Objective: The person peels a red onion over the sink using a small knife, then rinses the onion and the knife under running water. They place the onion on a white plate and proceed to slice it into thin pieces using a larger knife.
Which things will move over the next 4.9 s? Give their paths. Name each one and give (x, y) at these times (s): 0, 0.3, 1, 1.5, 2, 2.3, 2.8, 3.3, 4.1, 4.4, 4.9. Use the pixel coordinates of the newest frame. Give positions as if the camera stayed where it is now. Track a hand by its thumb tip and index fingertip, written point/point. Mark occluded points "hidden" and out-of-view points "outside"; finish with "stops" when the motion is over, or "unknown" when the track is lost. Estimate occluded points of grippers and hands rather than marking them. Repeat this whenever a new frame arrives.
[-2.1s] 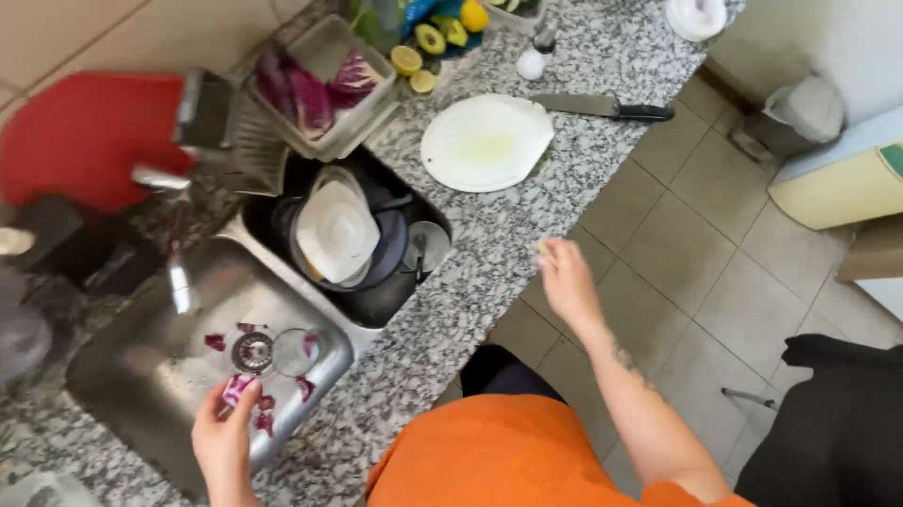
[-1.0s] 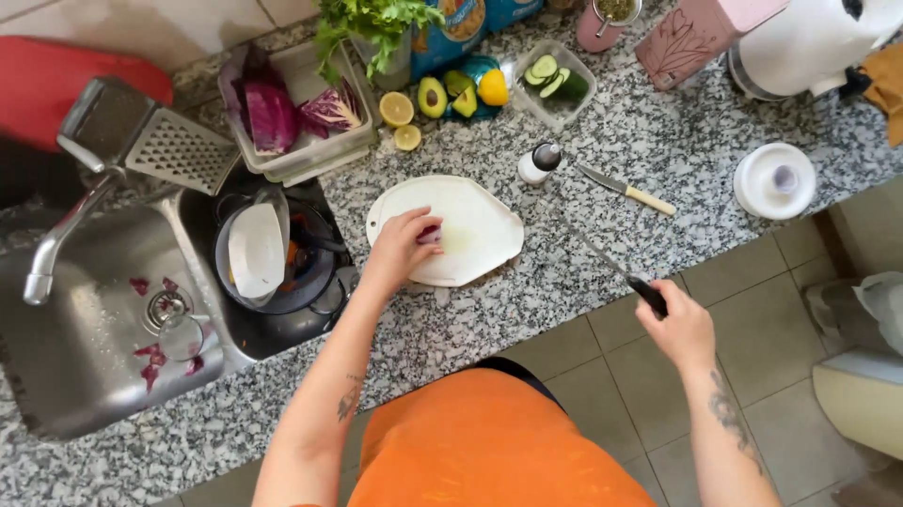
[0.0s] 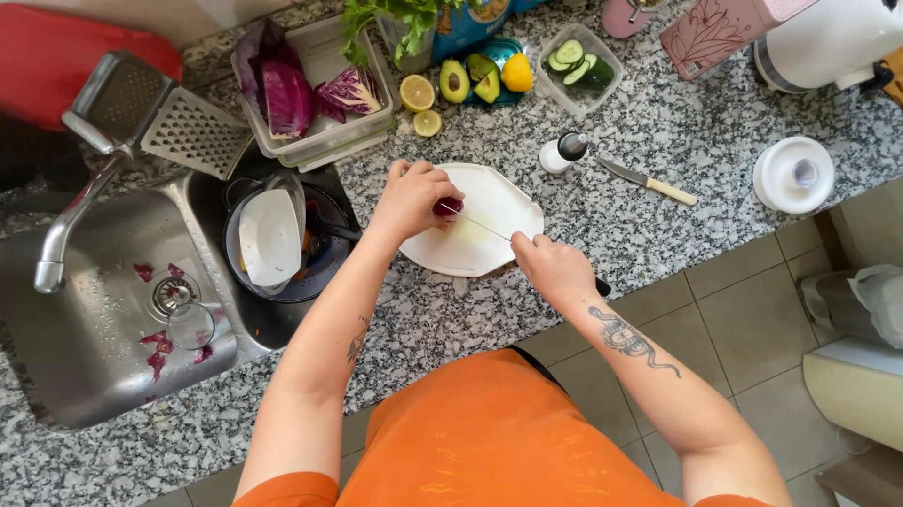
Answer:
large black-handled knife: (508, 239) (506, 237) (503, 225) (552, 260) (520, 230) (533, 217) (595, 258) (525, 281) (487, 265) (484, 252) (486, 243)
red onion piece: (446, 207) (447, 206) (451, 203) (446, 200) (439, 219) (434, 226) (434, 225) (441, 234) stops
red onion piece: hidden hidden hidden hidden (452, 211) (450, 204) (505, 186) (488, 200) stops
left hand: (448, 227)/(453, 201) (446, 228)/(453, 200) (445, 229)/(456, 197) (452, 217)/(464, 187) (449, 228)/(447, 207) (433, 224)/(426, 211) (512, 205)/(506, 178) (448, 258)/(434, 221) (453, 240)/(446, 220) stops
right hand: (523, 253)/(523, 247) (521, 251)/(520, 245) (515, 248)/(515, 247) (567, 281)/(572, 275) (505, 265)/(516, 244) (524, 248)/(534, 233) (559, 291)/(578, 286) (532, 306)/(535, 302) (499, 290)/(504, 290) (496, 286)/(501, 284) (493, 275)/(498, 275)

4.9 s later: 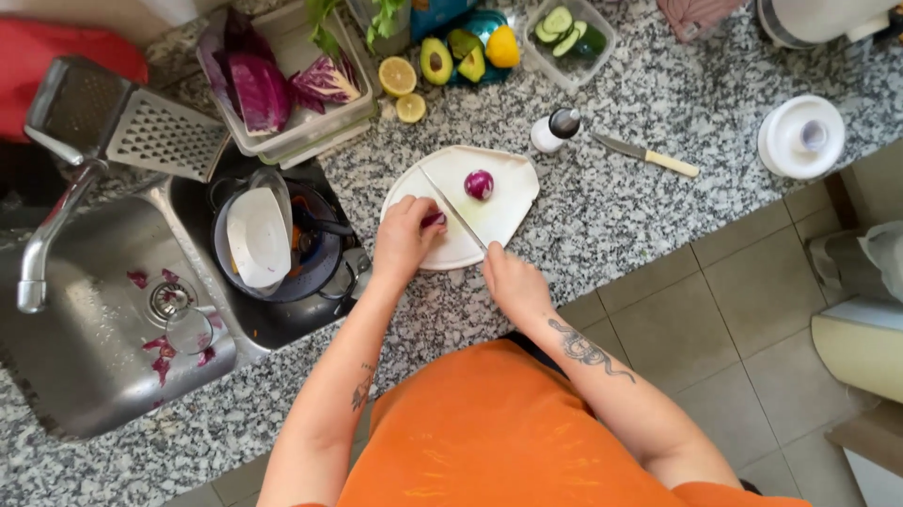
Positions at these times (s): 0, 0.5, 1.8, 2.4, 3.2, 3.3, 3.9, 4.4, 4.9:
large black-handled knife: (473, 235) (472, 245) (472, 244) (483, 257) (474, 254) (474, 254) (456, 238) (465, 249) (466, 247)
left hand: (444, 231)/(435, 210) (442, 232)/(434, 210) (439, 207)/(444, 204) (440, 208)/(442, 208) (442, 235)/(433, 211) (443, 234)/(433, 210) (442, 236)/(432, 212) (448, 206)/(443, 201) (448, 194)/(456, 199)
right hand: (486, 265)/(491, 264) (485, 270)/(490, 272) (483, 264)/(490, 263) (501, 280)/(509, 279) (490, 280)/(496, 282) (487, 281)/(494, 282) (466, 260)/(472, 259) (474, 266)/(484, 264) (472, 268)/(482, 263)

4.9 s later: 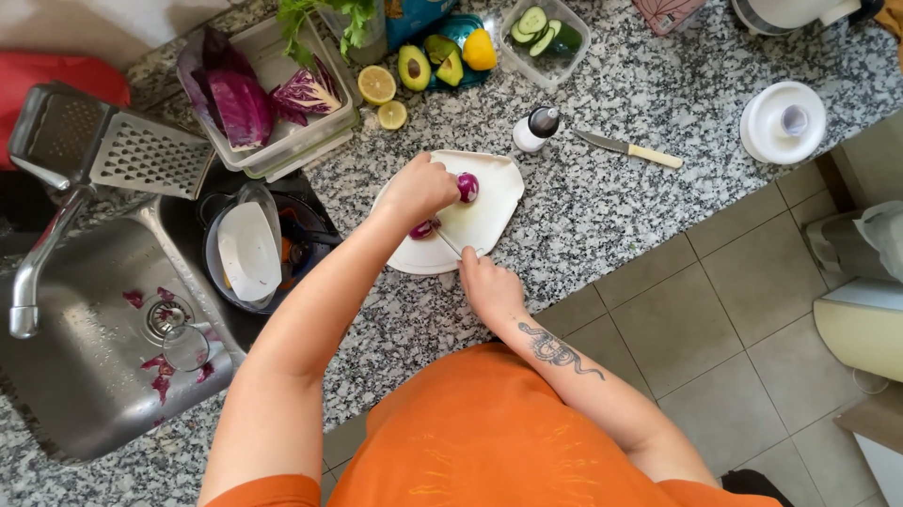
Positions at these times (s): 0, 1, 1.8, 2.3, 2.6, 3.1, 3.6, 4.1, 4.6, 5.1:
large black-handled knife: (453, 248) (443, 243) (438, 243) (443, 240) (443, 237) (444, 229) (445, 220) (447, 216) (440, 238) (432, 223)
left hand: (434, 195)/(442, 200) (424, 236)/(410, 215) (416, 207)/(402, 191) (432, 197)/(437, 204) (432, 194)/(441, 199) (444, 185)/(439, 169) (429, 235)/(423, 226) (422, 237)/(415, 222) stops
right hand: (461, 268)/(470, 262) (455, 269)/(463, 270) (447, 261)/(456, 259) (449, 259)/(457, 244) (449, 255)/(458, 246) (450, 251)/(465, 253) (451, 245)/(463, 254) (458, 243)/(464, 253) (452, 263)/(462, 268) (439, 253)/(448, 256)

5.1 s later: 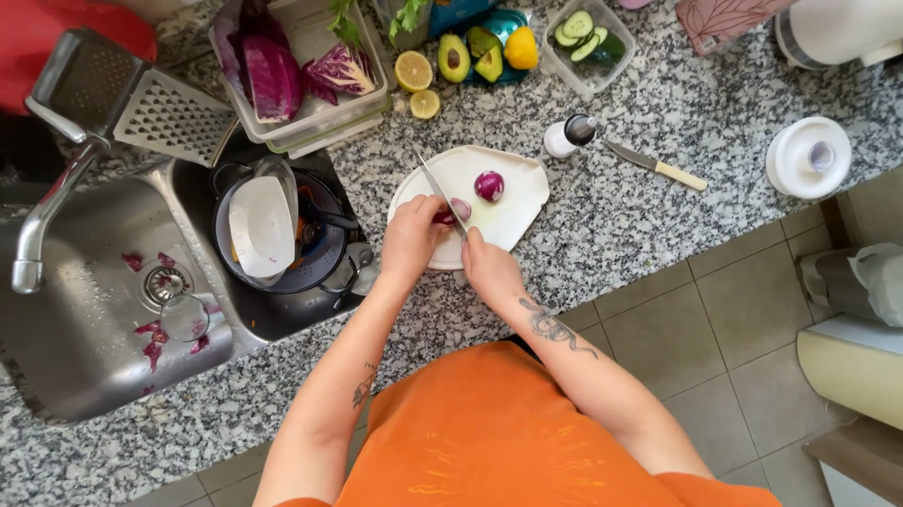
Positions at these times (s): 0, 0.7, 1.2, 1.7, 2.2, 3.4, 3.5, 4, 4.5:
large black-handled knife: (457, 218) (468, 236) (472, 235) (471, 236) (470, 239) (491, 231) (490, 230) (474, 238) (464, 241)
left hand: (446, 231)/(443, 210) (453, 209)/(457, 203) (466, 203)/(473, 197) (466, 209)/(478, 193) (466, 212)/(479, 197) (460, 214)/(458, 210) (461, 214)/(457, 210) (449, 239)/(443, 217) (446, 230)/(440, 211)
right hand: (462, 250)/(470, 254) (476, 256)/(486, 255) (478, 256)/(489, 255) (476, 259)/(488, 257) (477, 258)/(487, 255) (495, 234)/(486, 240) (495, 234)/(486, 237) (484, 264)/(490, 269) (474, 269)/(481, 271)

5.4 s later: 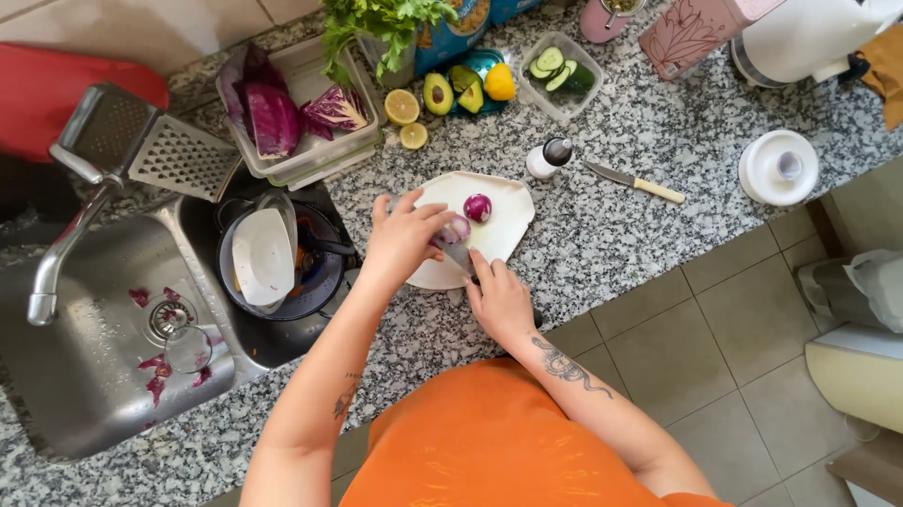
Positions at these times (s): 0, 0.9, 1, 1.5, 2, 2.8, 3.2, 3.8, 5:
large black-handled knife: (461, 258) (503, 222) (524, 212) (549, 220) (535, 230) (490, 256) (470, 268) (466, 267) (480, 261)
left hand: (438, 259)/(446, 215) (453, 231)/(452, 219) (461, 222)/(457, 208) (458, 235)/(459, 210) (463, 245)/(460, 229) (430, 234)/(430, 218) (440, 251)/(434, 229) (440, 250)/(432, 230) (456, 263)/(457, 243)
right hand: (471, 277)/(475, 255) (508, 255)/(513, 238) (528, 253)/(536, 236) (553, 256)/(563, 239) (537, 263)/(547, 244) (504, 292)/(510, 281) (484, 300)/(490, 294) (485, 300)/(489, 297) (494, 285)/(501, 264)

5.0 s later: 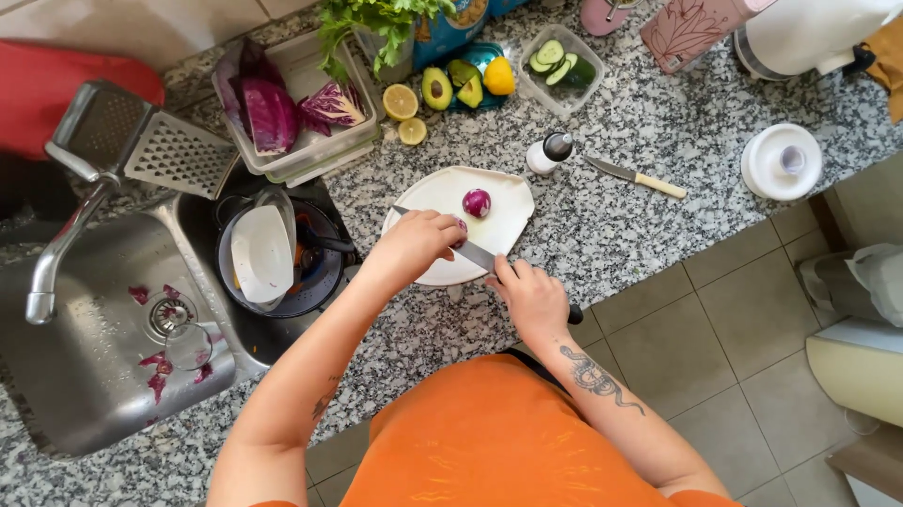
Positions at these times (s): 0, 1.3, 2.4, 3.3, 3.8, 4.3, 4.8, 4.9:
large black-handled knife: (480, 258) (475, 268) (459, 266) (500, 248) (571, 226) (511, 249) (467, 273) (466, 272)
left hand: (455, 260)/(456, 239) (441, 246)/(431, 232) (435, 247)/(425, 233) (448, 251)/(465, 240) (451, 239)/(459, 225) (427, 226)/(424, 217) (436, 248)/(429, 235) (436, 248)/(429, 235)
right hand: (493, 281)/(501, 260) (494, 300)/(500, 297) (475, 293)/(477, 286) (515, 279)/(521, 249) (569, 263)/(591, 239) (520, 286)/(529, 282) (486, 305)/(493, 302) (486, 307)/(494, 301)

